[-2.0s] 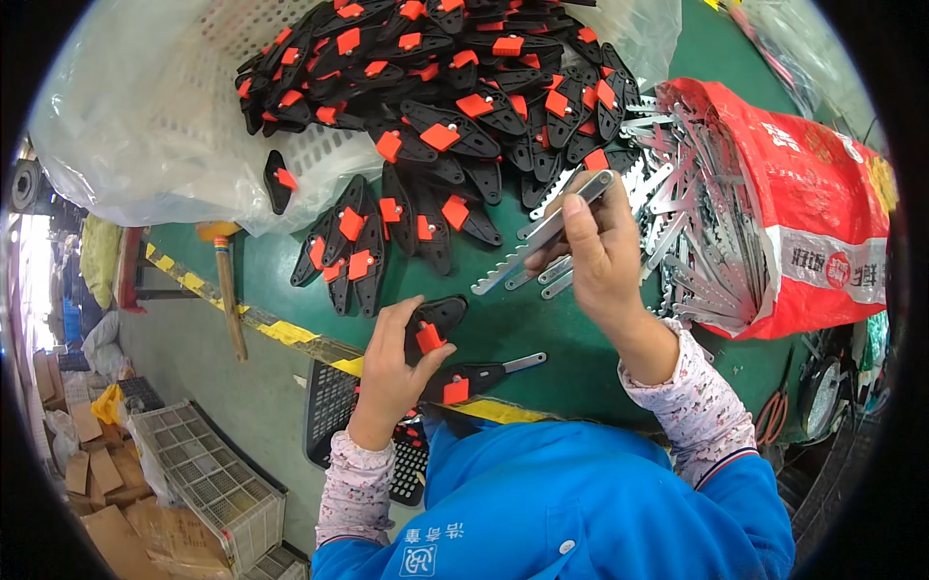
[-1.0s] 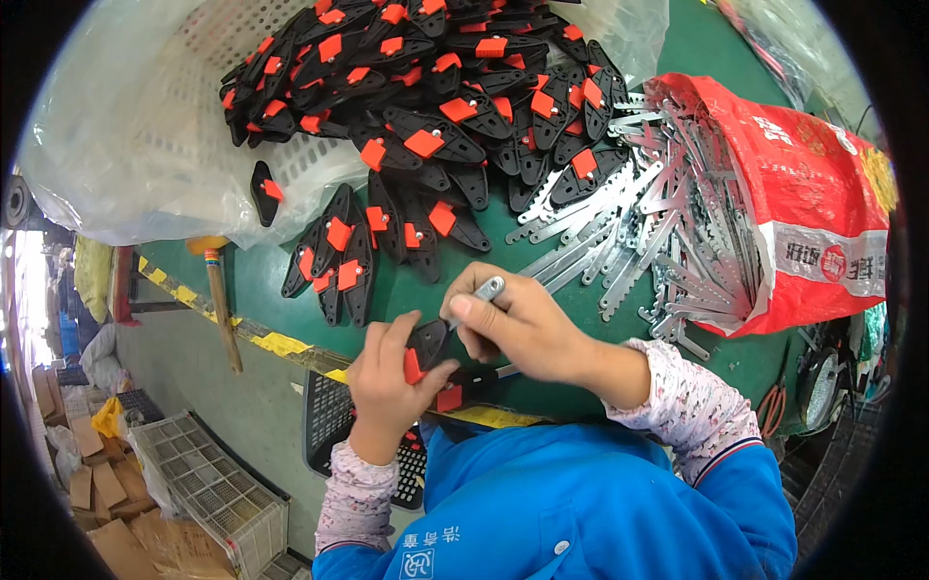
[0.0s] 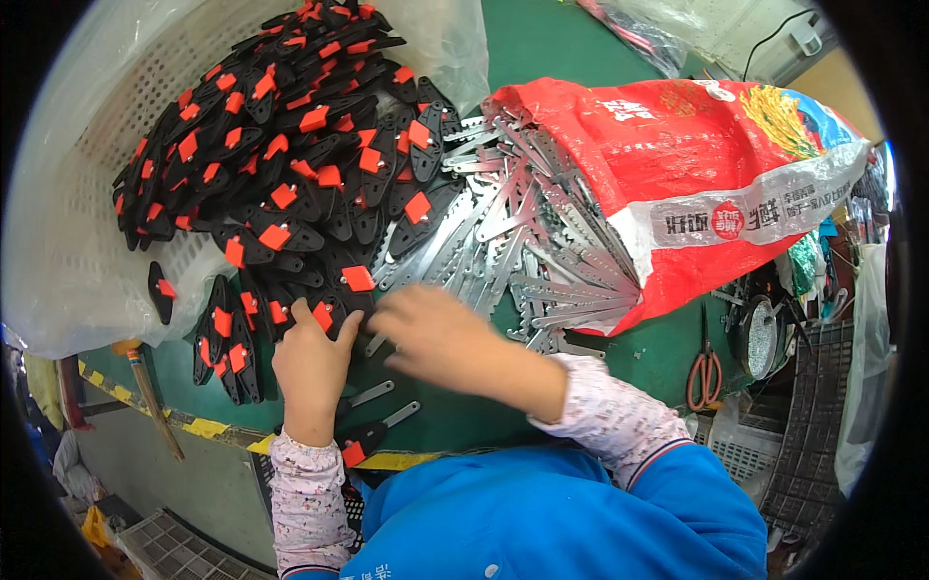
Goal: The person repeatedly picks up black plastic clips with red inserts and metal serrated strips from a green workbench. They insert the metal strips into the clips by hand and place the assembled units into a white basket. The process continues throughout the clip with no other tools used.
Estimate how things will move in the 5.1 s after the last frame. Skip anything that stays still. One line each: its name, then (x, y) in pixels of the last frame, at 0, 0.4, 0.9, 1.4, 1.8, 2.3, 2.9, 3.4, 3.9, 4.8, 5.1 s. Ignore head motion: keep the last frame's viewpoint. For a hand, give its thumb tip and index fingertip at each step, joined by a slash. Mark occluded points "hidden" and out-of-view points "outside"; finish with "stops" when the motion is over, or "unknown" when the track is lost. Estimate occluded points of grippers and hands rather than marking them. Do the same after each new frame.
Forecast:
black clip with red insert: (325, 313) (336, 323) (317, 364) (317, 392) (296, 397) (292, 397) (321, 414) (309, 416) (309, 416) (342, 419) (341, 421)
serrated metal strip: hidden hidden hidden (362, 303) (375, 307) (381, 320) (376, 387) (378, 395) (378, 395) (382, 404) (379, 405)
black clip with red insert: (357, 283) (357, 283) (357, 283) (357, 283) (357, 283) (357, 283) (360, 306) (315, 368) (306, 378) (346, 392) (332, 395)
serrated metal strip: hidden hidden hidden hidden hidden hidden hidden hidden (344, 330) (390, 384) (385, 384)
black clip with red insert: (276, 236) (276, 236) (276, 236) (276, 236) (276, 236) (276, 236) (276, 236) (276, 236) (276, 236) (285, 252) (274, 335)
left hand: (353, 315)/(303, 309) (350, 329)/(316, 320) (338, 367)/(312, 337) (344, 405)/(316, 360) (337, 408)/(303, 360) (328, 405)/(294, 361) (355, 414)/(330, 381) (323, 383)/(292, 337) (319, 392)/(285, 352) (378, 424)/(343, 377) (339, 402)/(292, 356)
right hand: (397, 337)/(387, 312) (501, 194)/(536, 145) (492, 290)/(465, 255) (368, 311)/(359, 294) (398, 260)/(387, 276) (399, 286)/(390, 298) (363, 342)/(362, 281) (414, 272)/(408, 263) (360, 319)/(353, 314) (342, 251)/(334, 236) (320, 354)/(323, 352)

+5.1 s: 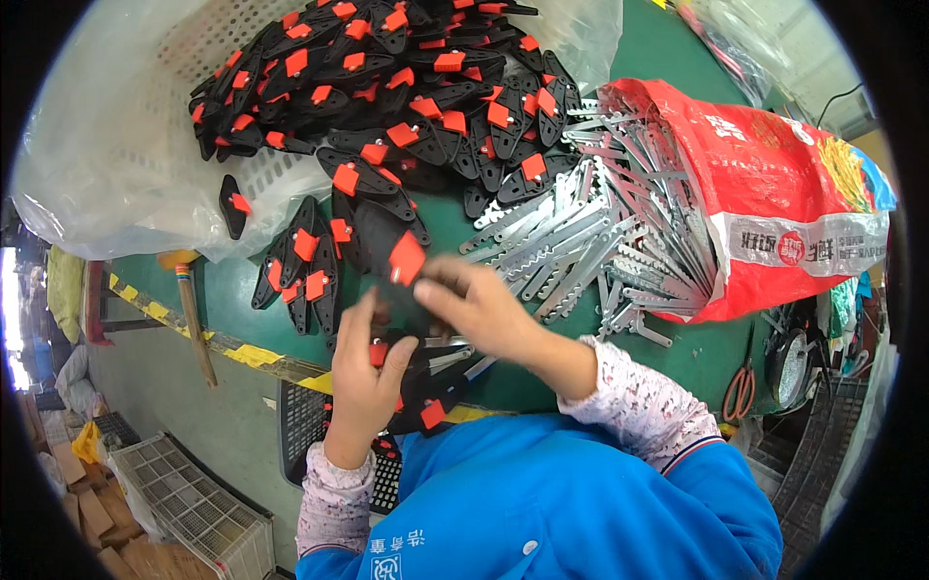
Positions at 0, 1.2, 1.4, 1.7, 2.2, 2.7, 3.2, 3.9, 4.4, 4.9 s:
black clip with red insert and metal strip: (433, 410) (433, 410) (433, 410) (433, 410) (454, 387) hidden hidden hidden hidden hidden
black clip with red insert: (399, 258) (391, 327) (392, 327) (403, 329) (362, 356) hidden hidden hidden hidden hidden
serrated metal strip: hidden (463, 260) (451, 286) (469, 290) (475, 334) hidden hidden hidden hidden hidden
black clip with red insert: hidden hidden hidden hidden hidden (393, 297) (382, 342) (392, 345) (371, 335) (370, 337)
left hand: (418, 346)/(374, 293) (396, 342)/(374, 293) (399, 341)/(380, 291) (412, 349)/(397, 297) (467, 394)/(442, 328) (365, 350)/(351, 319) (396, 345)/(372, 307) (405, 351)/(379, 312) (381, 339)/(361, 308) (382, 340)/(361, 308)
right hand: (414, 293)/(411, 293) (485, 257)/(487, 249) (474, 283)/(475, 273) (474, 306)/(483, 281) (422, 281)/(430, 251) (410, 347)/(425, 346) (471, 233)/(471, 228) (459, 345)/(436, 324) (666, 376)/(688, 381) (628, 343)/(618, 317)

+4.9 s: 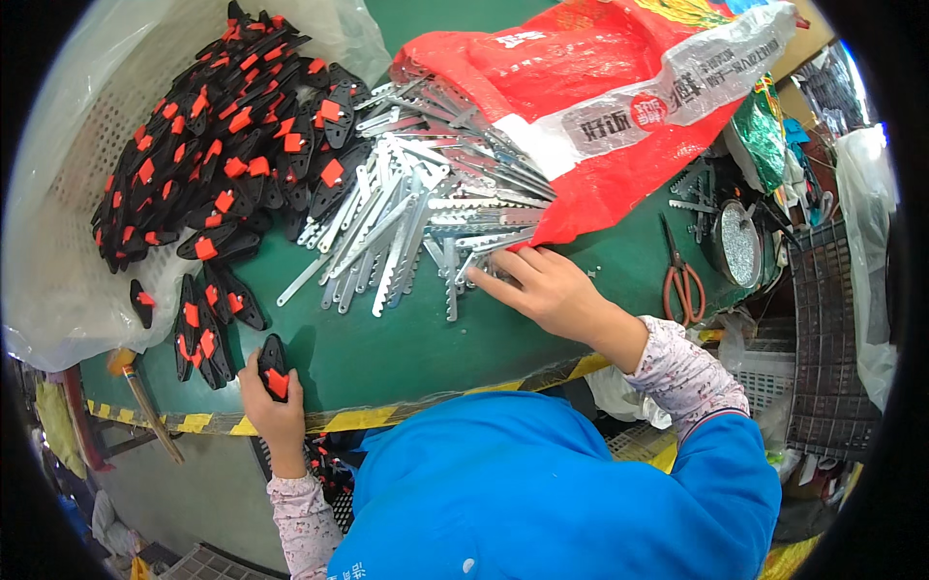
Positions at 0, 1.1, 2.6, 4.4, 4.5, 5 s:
black clip with red insert: (274, 374) (291, 376) (286, 395) (296, 411) stops
serrated metal strip: hidden (289, 299) (299, 362) (318, 362) stops
black clip with red insert: (239, 303) (239, 303) (239, 303) (259, 371) (265, 382) (268, 387)
left hand: (287, 374)/(257, 350) (311, 373)/(272, 350) (305, 413)/(274, 372) (265, 376)/(235, 360) (274, 390)/(251, 375) (280, 392)/(253, 378)
right hand: (509, 295)/(479, 273) (325, 298)/(318, 285) (328, 360)/(282, 330) (320, 322)/(305, 308) (315, 327)/(303, 314) (316, 332)/(304, 322)

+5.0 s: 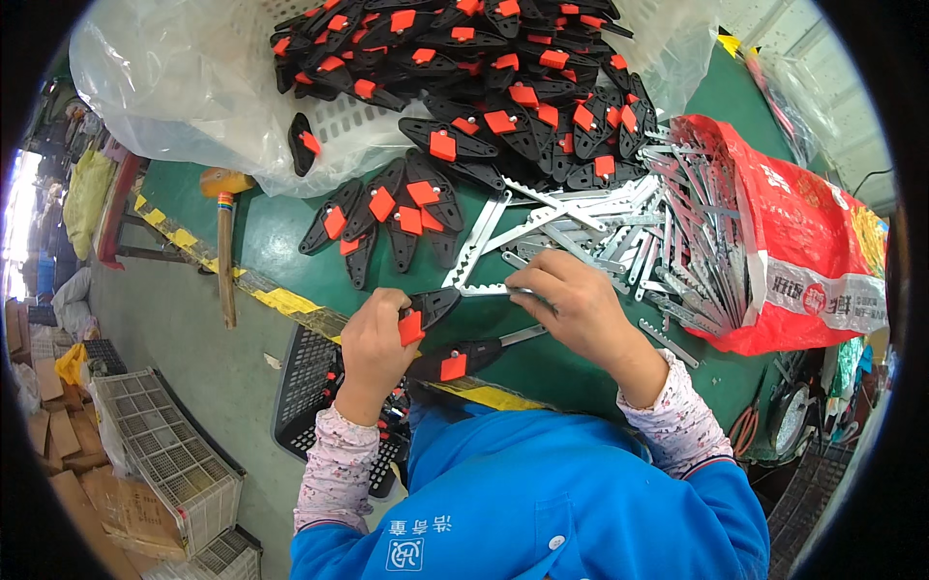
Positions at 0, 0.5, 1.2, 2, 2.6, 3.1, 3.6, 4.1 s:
black clip with red insert: (418, 320) (452, 326) (429, 349) (429, 349) hidden hidden hidden hidden
serrated metal strip: (489, 290) (501, 311) (485, 320) hidden hidden hidden hidden hidden
black clip with red insert: (354, 251) (354, 251) (352, 254) (382, 322) (444, 340) hidden hidden hidden
serrated metal strip: hidden hidden (451, 283) (447, 296) (485, 323) hidden hidden hidden
black clip with red insert: (380, 202) (380, 202) (380, 202) (380, 202) (380, 202) (380, 202) (380, 202) (388, 303)
serrated metal strip: hidden hidden hidden hidden (541, 282) (541, 282) (493, 284) (503, 307)
left hand: (412, 326)/(404, 301) (453, 349)/(451, 294) (372, 263)/(339, 248) (400, 332)/(370, 284) (456, 361)/(442, 312) (486, 353)/(481, 316) (381, 329)/(350, 313) (392, 316)/(379, 263)
right hand: (517, 303)/(516, 288) (497, 331)/(500, 305) (479, 298)/(461, 275) (477, 302)/(461, 285) (481, 340)/(478, 315) (487, 361)/(489, 344) (526, 287)/(524, 273) (535, 310)/(532, 299)

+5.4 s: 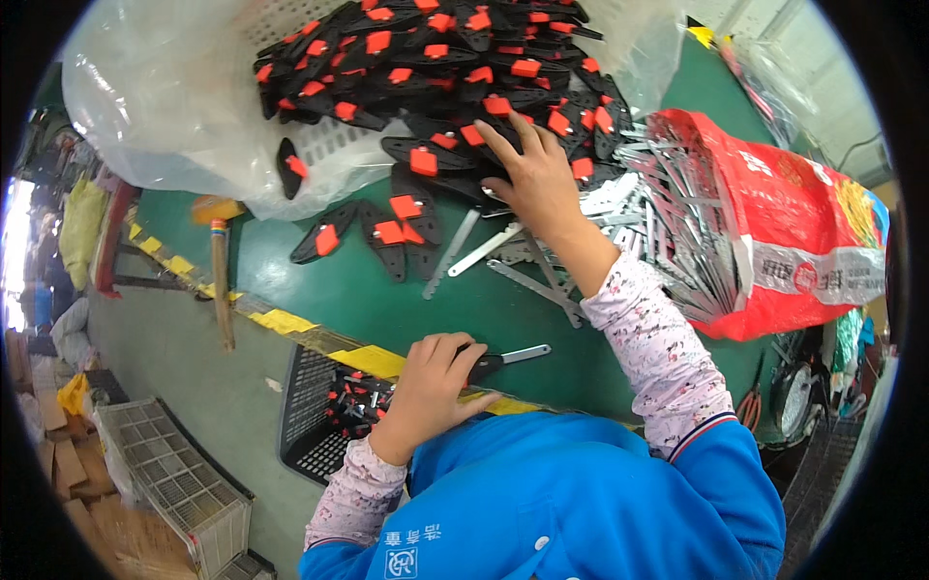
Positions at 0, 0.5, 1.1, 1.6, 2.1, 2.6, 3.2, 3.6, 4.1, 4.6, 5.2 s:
black clip with red insert: (479, 364) (490, 405) stops
black clip with red insert: (325, 236) (354, 223) (364, 225) stops
black clip with red insert: (290, 168) (290, 168) (328, 187) (383, 279) (440, 349) (480, 363) (495, 379) (461, 381) stops
serrated metal strip: hidden hidden (506, 287) (504, 274) (513, 311) (522, 345) (533, 356) (521, 351) stops
black clip with red insert: hidden (449, 237) (499, 250) (454, 315) (454, 315) (454, 315) (454, 315) (457, 327) (450, 335) (456, 339) (433, 353)
serrated metal strip: hidden hidden hidden hidden (544, 268) (544, 268) (544, 268) (552, 287) (557, 297) (544, 295) (495, 326)
left hand: (489, 392)/(483, 349) (376, 220)/(348, 199) (334, 212)/(312, 183) (390, 288)/(371, 241) (447, 362)/(435, 304) (476, 388)/(486, 331) (491, 400)/(496, 354) (456, 345)/(449, 299) (453, 351)/(441, 303) (463, 355)/(448, 305) (442, 359)/(431, 326)
right hand: (493, 178)/(482, 125) (497, 263)/(462, 237) (537, 281)/(519, 242) (499, 259)/(517, 249) (542, 315)/(538, 308) (523, 354)/(527, 335) (513, 344)/(531, 322) (544, 287)/(550, 282) (563, 282)/(556, 272) (525, 300)/(510, 294) (513, 225)/(522, 209)

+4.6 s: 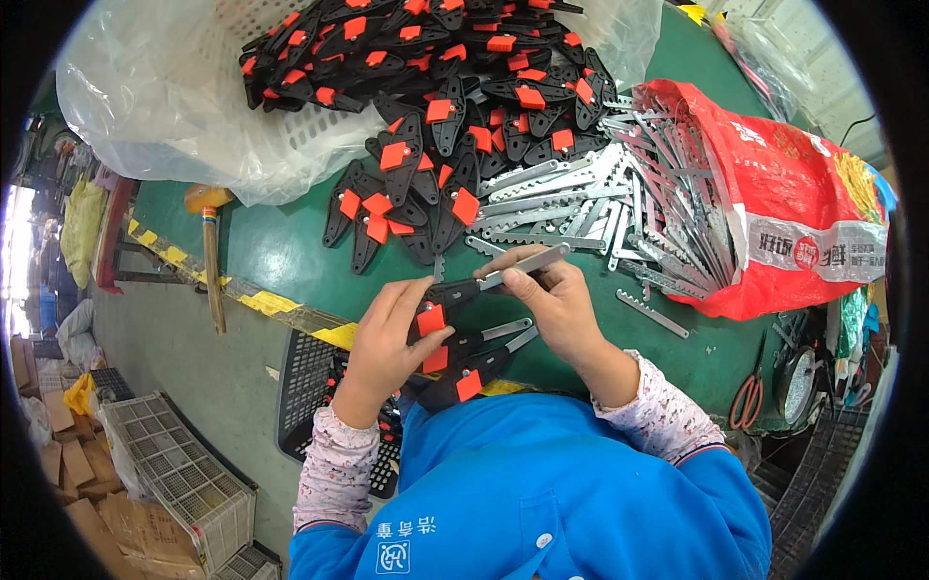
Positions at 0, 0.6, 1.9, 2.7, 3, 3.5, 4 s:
black clip with red insert: (434, 313) (414, 330) (416, 338) hidden hidden hidden hidden
serrated metal strip: (523, 267) (478, 302) (471, 309) hidden hidden hidden hidden
black clip with red insert: (462, 207) (462, 207) (413, 312) (445, 340) (478, 351) (456, 367) hidden
serrated metal strip: hidden (505, 190) (462, 295) (499, 320) (496, 333) (493, 351) hidden
serrated metal strip: hidden hidden hidden (551, 239) (551, 239) (530, 239) (482, 257)
left hand: (445, 332)/(427, 280) (426, 337)/(413, 303) (414, 332)/(402, 279) (456, 367)/(442, 310) (484, 377)/(471, 319) (467, 391)/(445, 329) (386, 241)/(352, 205)
right hand: (504, 273)/(491, 268) (493, 198)/(505, 184) (470, 302)/(464, 286) (507, 332)/(518, 313) (506, 359)/(493, 311) (559, 256)/(561, 237) (516, 262)/(518, 249)

